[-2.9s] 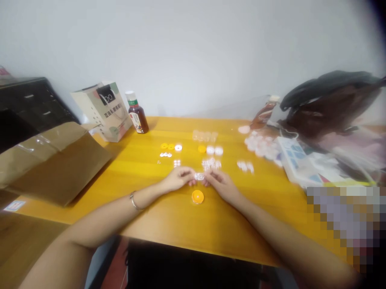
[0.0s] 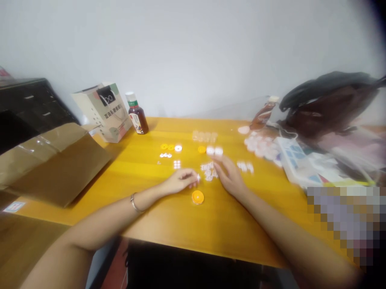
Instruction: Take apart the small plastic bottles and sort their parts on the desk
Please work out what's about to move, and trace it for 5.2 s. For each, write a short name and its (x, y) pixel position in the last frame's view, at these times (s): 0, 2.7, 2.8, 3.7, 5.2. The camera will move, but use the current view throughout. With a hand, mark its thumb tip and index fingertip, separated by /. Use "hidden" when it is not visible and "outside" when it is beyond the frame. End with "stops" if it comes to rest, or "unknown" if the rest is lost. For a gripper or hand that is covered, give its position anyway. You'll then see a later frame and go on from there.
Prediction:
orange round lid: (201, 149) (205, 140) (211, 140) (221, 151) (221, 151)
left hand: (199, 177)/(197, 182) (206, 144)/(204, 139) (211, 144)/(210, 140) (206, 148)/(207, 144) (202, 207)/(198, 192)
right hand: (214, 167)/(209, 160) (206, 157)/(200, 149) unknown

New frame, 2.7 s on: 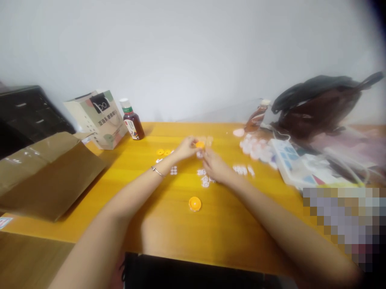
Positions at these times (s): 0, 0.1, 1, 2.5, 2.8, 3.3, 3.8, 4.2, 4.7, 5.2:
orange round lid: (195, 203) (195, 203) (195, 203) (194, 202) (195, 200) (194, 199) (197, 191) (222, 161) (225, 156) (225, 156)
orange round lid: (200, 144) (206, 145) (216, 155) stops
left hand: (201, 148)/(200, 144) (207, 148)/(206, 144) (201, 153)/(202, 149) (199, 215)/(195, 199) (198, 216)/(194, 198) (197, 209)/(194, 199) (195, 210)/(192, 199) (195, 210)/(196, 198) stops

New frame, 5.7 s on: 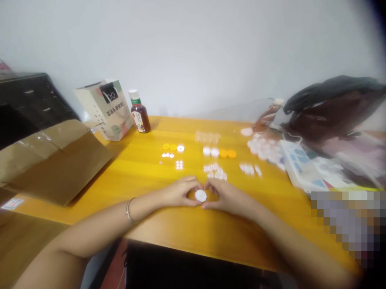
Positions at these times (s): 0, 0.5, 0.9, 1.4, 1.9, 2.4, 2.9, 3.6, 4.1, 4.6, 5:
left hand: (201, 205)/(202, 194) (199, 200)/(202, 196) (200, 197)/(199, 198) (199, 196)/(197, 196) (184, 173)/(183, 173) (179, 165)/(180, 166) (183, 166)/(185, 165) (205, 197)/(204, 196) (202, 194)/(200, 194) (201, 192)/(197, 192) (201, 192)/(197, 192)
right hand: (205, 206)/(208, 193) (205, 201)/(204, 196) (202, 199)/(206, 195) stops

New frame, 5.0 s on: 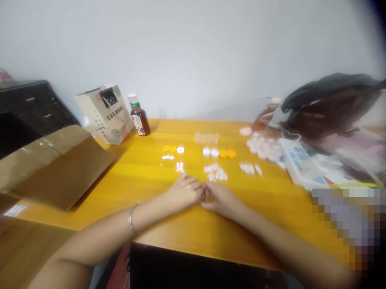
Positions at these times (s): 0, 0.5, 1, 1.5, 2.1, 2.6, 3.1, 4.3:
left hand: (202, 193)/(198, 193) (203, 193)/(198, 192) (195, 181)/(194, 181) (178, 167)/(175, 168) (197, 194)/(198, 193) (194, 195)/(194, 194) (196, 194)/(197, 192) (158, 165)/(159, 167)

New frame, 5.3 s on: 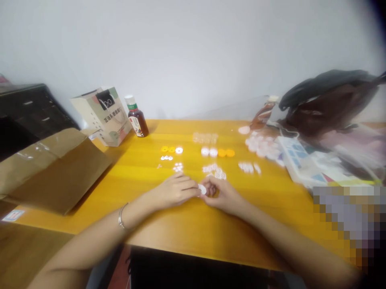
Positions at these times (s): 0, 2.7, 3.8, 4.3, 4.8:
white disc with centre hole: (202, 189) (187, 149) stops
left hand: (196, 194)/(199, 194) (193, 184)/(195, 187) (181, 177)/(187, 166) (180, 183)/(188, 170) (183, 182)/(191, 171)

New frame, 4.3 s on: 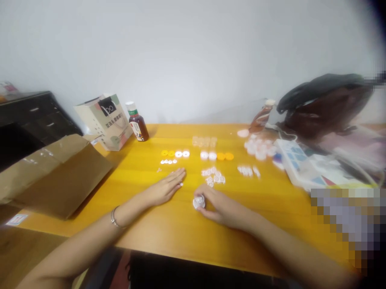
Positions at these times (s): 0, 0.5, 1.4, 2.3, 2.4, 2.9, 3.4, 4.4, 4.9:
left hand: (180, 187)/(187, 174) (183, 185)/(190, 175) (203, 208)/(197, 199) (187, 165)/(184, 153) (187, 165)/(183, 153) (186, 163)/(181, 152) (195, 169)/(192, 155) (223, 167)/(223, 155) (226, 167)/(225, 154)
right hand: (202, 206)/(197, 202) (201, 206)/(195, 198) (196, 201)/(205, 197) stops

